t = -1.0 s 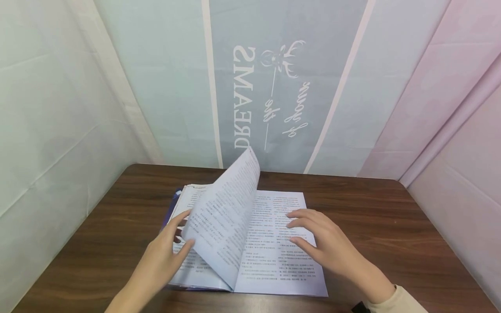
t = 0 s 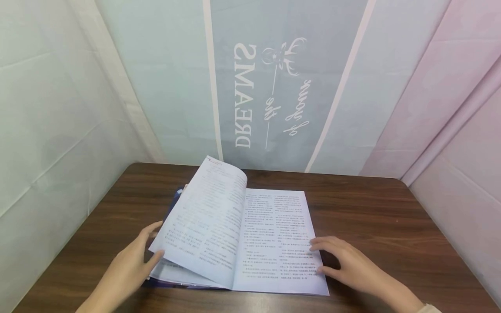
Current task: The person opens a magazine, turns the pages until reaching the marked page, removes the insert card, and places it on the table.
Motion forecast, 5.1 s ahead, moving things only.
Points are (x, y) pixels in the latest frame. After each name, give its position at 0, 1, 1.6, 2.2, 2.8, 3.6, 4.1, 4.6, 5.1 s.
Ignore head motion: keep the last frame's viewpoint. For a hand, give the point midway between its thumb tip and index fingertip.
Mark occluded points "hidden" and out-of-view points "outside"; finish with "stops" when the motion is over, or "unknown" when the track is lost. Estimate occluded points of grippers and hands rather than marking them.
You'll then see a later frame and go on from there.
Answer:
left hand: (161, 242) (165, 267) (166, 268) (177, 263) (235, 245) (275, 242) (260, 234) (224, 224) (194, 229)
right hand: (319, 264) (320, 271) (317, 263) (313, 248) (306, 237) (286, 230) (284, 227) (295, 238) (307, 247)

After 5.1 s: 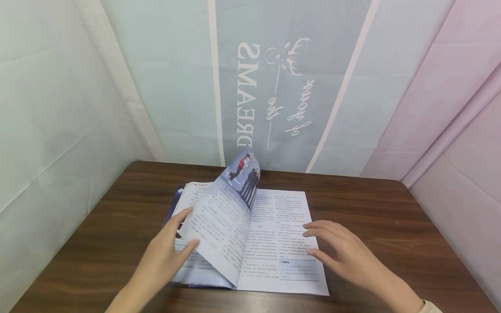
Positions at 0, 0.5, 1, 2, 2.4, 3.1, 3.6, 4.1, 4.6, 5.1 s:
left hand: (196, 228) (181, 237) (172, 249) (168, 259) (169, 261) (166, 255) (189, 240) (228, 245) (259, 246) (258, 240)
right hand: (309, 246) (318, 258) (319, 264) (315, 269) (315, 269) (313, 258) (306, 241) (291, 231) (277, 229) (272, 223)

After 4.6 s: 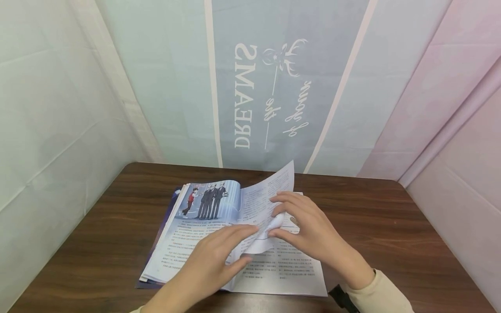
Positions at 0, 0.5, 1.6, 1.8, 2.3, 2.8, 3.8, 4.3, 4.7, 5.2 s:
left hand: (259, 248) (257, 242) (199, 233) (190, 236) (174, 245) (165, 260) (175, 258) (222, 255) (261, 257) (276, 251)
right hand: (276, 230) (271, 224) (301, 239) (307, 249) (317, 263) (318, 274) (314, 264) (308, 246) (296, 238) (287, 237)

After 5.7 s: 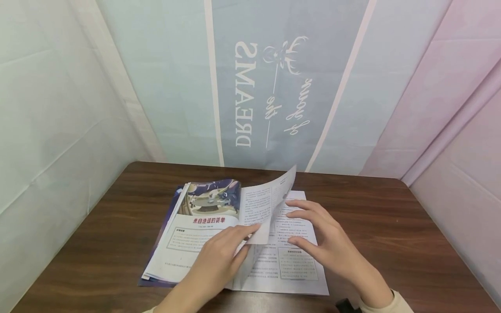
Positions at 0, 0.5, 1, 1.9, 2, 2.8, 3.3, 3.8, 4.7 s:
left hand: (259, 238) (225, 233) (197, 231) (171, 246) (170, 249) (167, 261) (168, 264) (169, 265) (212, 246)
right hand: (292, 231) (300, 235) (307, 245) (318, 262) (318, 263) (319, 271) (318, 269) (313, 263) (299, 239)

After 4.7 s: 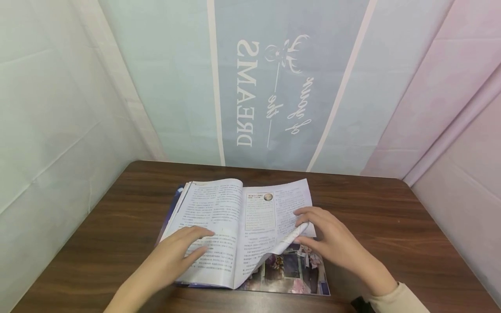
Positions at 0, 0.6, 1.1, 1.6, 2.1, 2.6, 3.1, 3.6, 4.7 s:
left hand: (213, 245) (251, 245) (268, 243) (256, 234) (221, 224) (193, 228) (179, 239) (171, 254) (168, 261)
right hand: (301, 238) (286, 231) (279, 230) (280, 223) (294, 228) (301, 243) (313, 255) (319, 267) (319, 264)

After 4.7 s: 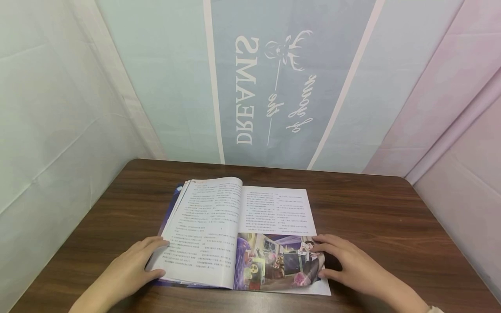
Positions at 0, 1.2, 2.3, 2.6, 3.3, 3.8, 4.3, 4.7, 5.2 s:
left hand: (168, 262) (237, 253) (258, 243) (244, 236) (200, 231) (181, 240) (174, 251) (171, 260) (169, 263)
right hand: (318, 265) (298, 239) (269, 228) (275, 226) (298, 237) (311, 250) (317, 263) (319, 270) (319, 276)

